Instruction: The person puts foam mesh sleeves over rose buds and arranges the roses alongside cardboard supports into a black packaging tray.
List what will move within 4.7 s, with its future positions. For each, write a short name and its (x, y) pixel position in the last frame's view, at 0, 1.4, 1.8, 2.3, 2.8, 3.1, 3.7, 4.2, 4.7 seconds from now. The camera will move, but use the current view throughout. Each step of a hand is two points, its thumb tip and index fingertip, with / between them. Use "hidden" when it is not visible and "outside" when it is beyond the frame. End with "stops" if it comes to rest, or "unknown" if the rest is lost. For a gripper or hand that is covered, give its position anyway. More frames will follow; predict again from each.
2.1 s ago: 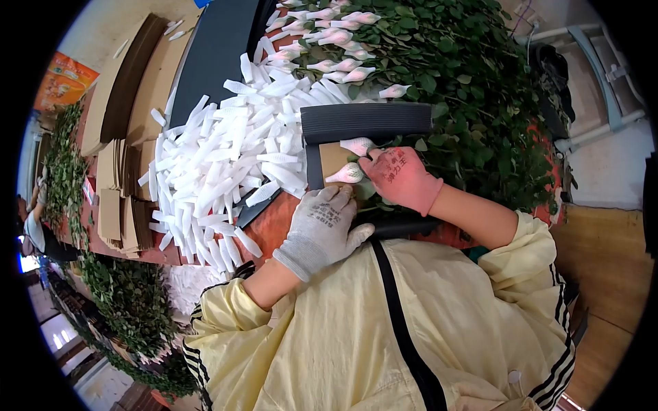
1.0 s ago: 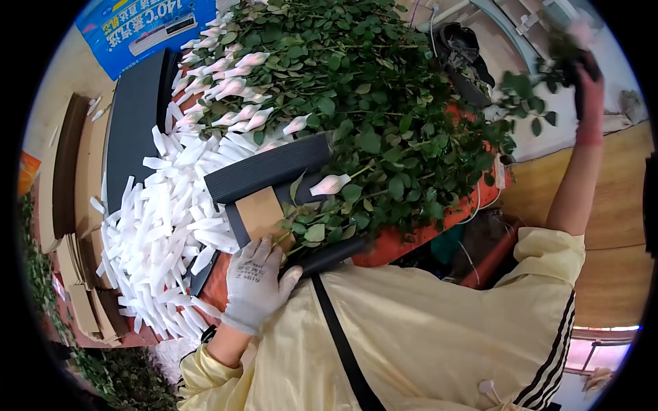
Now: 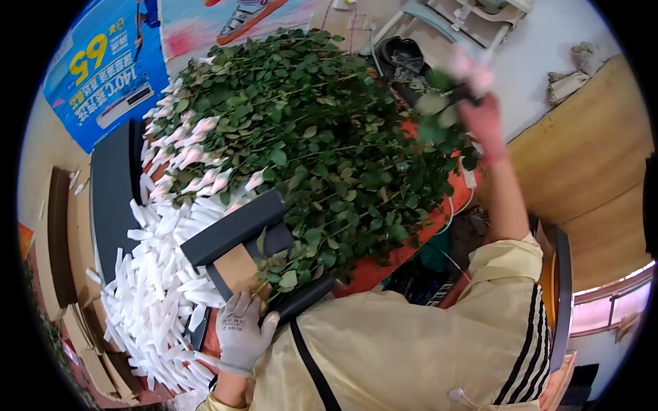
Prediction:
pink rose with leafy stem: (479, 78) (238, 280) (237, 274) (239, 280) stops
pink rose with leafy stem: (465, 66) (230, 271) (226, 260) (229, 260) (230, 261) (229, 262) (231, 269) stops
white foam mesh sleeve: (479, 76) (235, 283) (233, 277) (234, 282) (236, 282) hidden hidden hidden hidden
white foam mesh sleeve: (463, 62) (230, 271) (224, 261) (228, 261) (227, 262) (227, 263) (231, 268) (232, 268) hidden
left hand: (274, 317)/(256, 300) (276, 317)/(256, 303) (279, 315)/(260, 298) (271, 315)/(259, 298) (227, 294)/(222, 286) (188, 308)/(182, 293) (248, 303)/(243, 287) (223, 271)/(219, 279) (176, 290)/(179, 297)
right hand: (461, 99)/(473, 95) (269, 279)/(256, 261) (251, 244)/(261, 248) (263, 275)/(247, 267) (265, 272)/(253, 266) (263, 274)/(257, 269) (252, 262)/(237, 254) (255, 262)/(243, 256) (257, 262)/(249, 257)

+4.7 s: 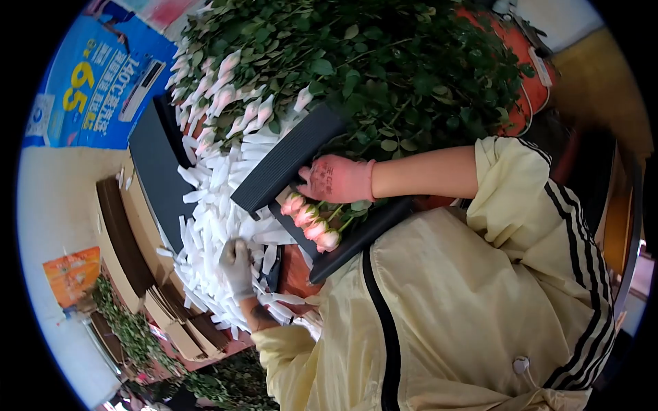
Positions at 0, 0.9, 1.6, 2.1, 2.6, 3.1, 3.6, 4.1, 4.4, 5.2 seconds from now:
pink rose with open bloom: hidden hidden hidden (234, 63) hidden (201, 171) (226, 237) (325, 175) (346, 217) (276, 120)
white foam mesh sleeve: hidden hidden hidden (227, 63) (208, 89) (156, 216) (167, 346) hidden hidden hidden
left hand: (241, 241)/(246, 245) (316, 221)/(299, 202) (312, 221)/(297, 200) (314, 220)/(299, 201) (310, 221)/(296, 203) (200, 307)/(107, 222) (165, 359)/(150, 329) (236, 325)/(153, 293) (325, 337)/(253, 326) (318, 221)/(289, 197)
right hand: (320, 190)/(311, 186) (321, 193)/(296, 187) (240, 17)/(238, 15) (261, 56)/(266, 56) unknown

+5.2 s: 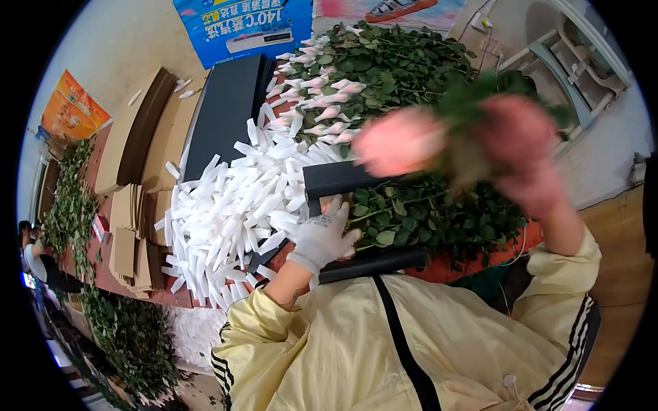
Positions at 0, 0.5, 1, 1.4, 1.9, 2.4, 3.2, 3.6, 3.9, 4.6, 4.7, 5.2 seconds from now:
pink rose with open bloom: (399, 142) (328, 202) stops
left hand: (355, 229)/(343, 200) (356, 244)/(345, 214) (355, 244)/(343, 218) (351, 242)/(343, 218) (349, 241)/(344, 218) (330, 229)/(332, 214) (346, 260)/(343, 243) (361, 270)/(346, 246) (362, 268)/(348, 245) (341, 241)/(338, 230) (315, 227)/(317, 219) (318, 218)/(315, 205)
right hand: (443, 171)/(435, 145) (376, 207)/(359, 197) (373, 205)/(355, 198) (362, 204)/(357, 196) (355, 205)/(345, 194) (356, 218)/(352, 208) (368, 247)/(363, 234) (362, 229)/(360, 221) (355, 227)/(354, 223) (347, 217)/(336, 211) (347, 216)/(334, 210) (350, 223)/(343, 216)

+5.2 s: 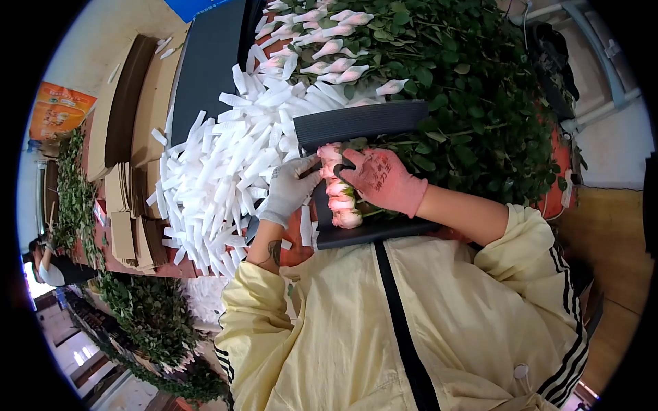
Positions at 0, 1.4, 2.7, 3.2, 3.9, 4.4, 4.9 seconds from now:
black corrugated wrapping sheet: (368, 175) (368, 175) (368, 175) (368, 175) (368, 190) (366, 238) (372, 233)
left hand: (319, 175)/(315, 158) (329, 190)/(346, 175) (339, 188)/(339, 158) (342, 204)/(337, 156) (295, 232)/(293, 218) (324, 283)/(326, 290) (325, 281)/(336, 259)
right hand: (357, 182)/(348, 174) (377, 159)/(370, 149) (370, 206)/(372, 198) (370, 218)/(371, 202) (409, 232)/(395, 208) (422, 293)/(401, 258) (411, 271)/(395, 228)

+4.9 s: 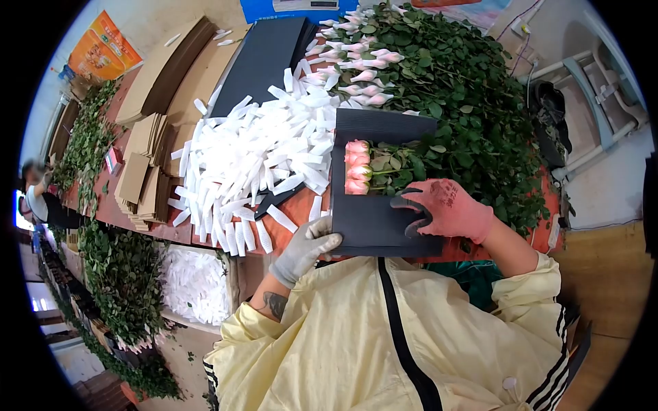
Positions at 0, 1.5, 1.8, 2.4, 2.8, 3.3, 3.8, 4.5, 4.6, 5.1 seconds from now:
black corrugated wrapping sheet: (385, 200) (386, 177) (383, 169) (382, 173) (382, 172) (382, 170) (377, 166) (379, 169) stops
black plier stapler: (276, 200) (276, 200) (276, 200) (276, 200) (276, 200) (276, 200) (289, 190) (309, 187) (310, 183) (277, 142)
left hand: (339, 232)/(348, 225) (348, 206)/(352, 185) (366, 220)/(368, 204) (346, 147)/(343, 145) (346, 145)/(340, 149) (345, 142)/(333, 146) (287, 199)/(284, 181) (296, 198)/(311, 184) (305, 197)/(318, 188) (283, 145)/(274, 116)
right hand: (414, 238)/(403, 202) (399, 163)/(405, 150) (404, 159)/(406, 140) (404, 161)/(411, 141) (404, 162)/(410, 143) (371, 207)/(363, 175) (367, 203)/(359, 166) (368, 204)/(368, 177) (370, 204)/(366, 175) (371, 203)/(371, 174)

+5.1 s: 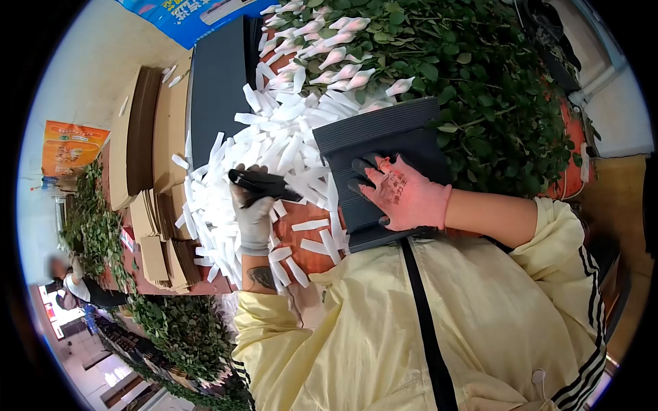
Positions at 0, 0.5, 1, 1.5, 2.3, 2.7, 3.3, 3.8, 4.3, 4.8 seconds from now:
black corrugated wrapping sheet: (385, 177) (383, 175) (384, 177) (384, 176) (387, 177) (370, 178) (375, 176) (384, 173) stops
black plier stapler: (264, 185) (285, 162) (289, 161) (287, 254) (282, 211) (279, 219) stops
small brown cardboard piece: (153, 259) (153, 259) (153, 259) (153, 259) (153, 259) (148, 254) (241, 242) (387, 179) (375, 188) (378, 185)
left hand: (271, 195)/(247, 165) (281, 182)/(250, 152) (278, 161)/(259, 151) (314, 250)/(309, 227) (280, 207)/(274, 196) (156, 256)/(132, 260) (227, 275)/(228, 231) (373, 260)/(368, 225) (381, 245)/(380, 212) (394, 237)/(376, 217)
right hand: (388, 214)/(379, 179) (384, 210)/(375, 174) (386, 211)/(380, 177) (382, 222)/(366, 183) (395, 206)/(373, 172) (391, 205)/(364, 178) (382, 231)/(359, 192) (401, 180)/(404, 185) (397, 191)/(409, 180) (378, 62)/(372, 46)

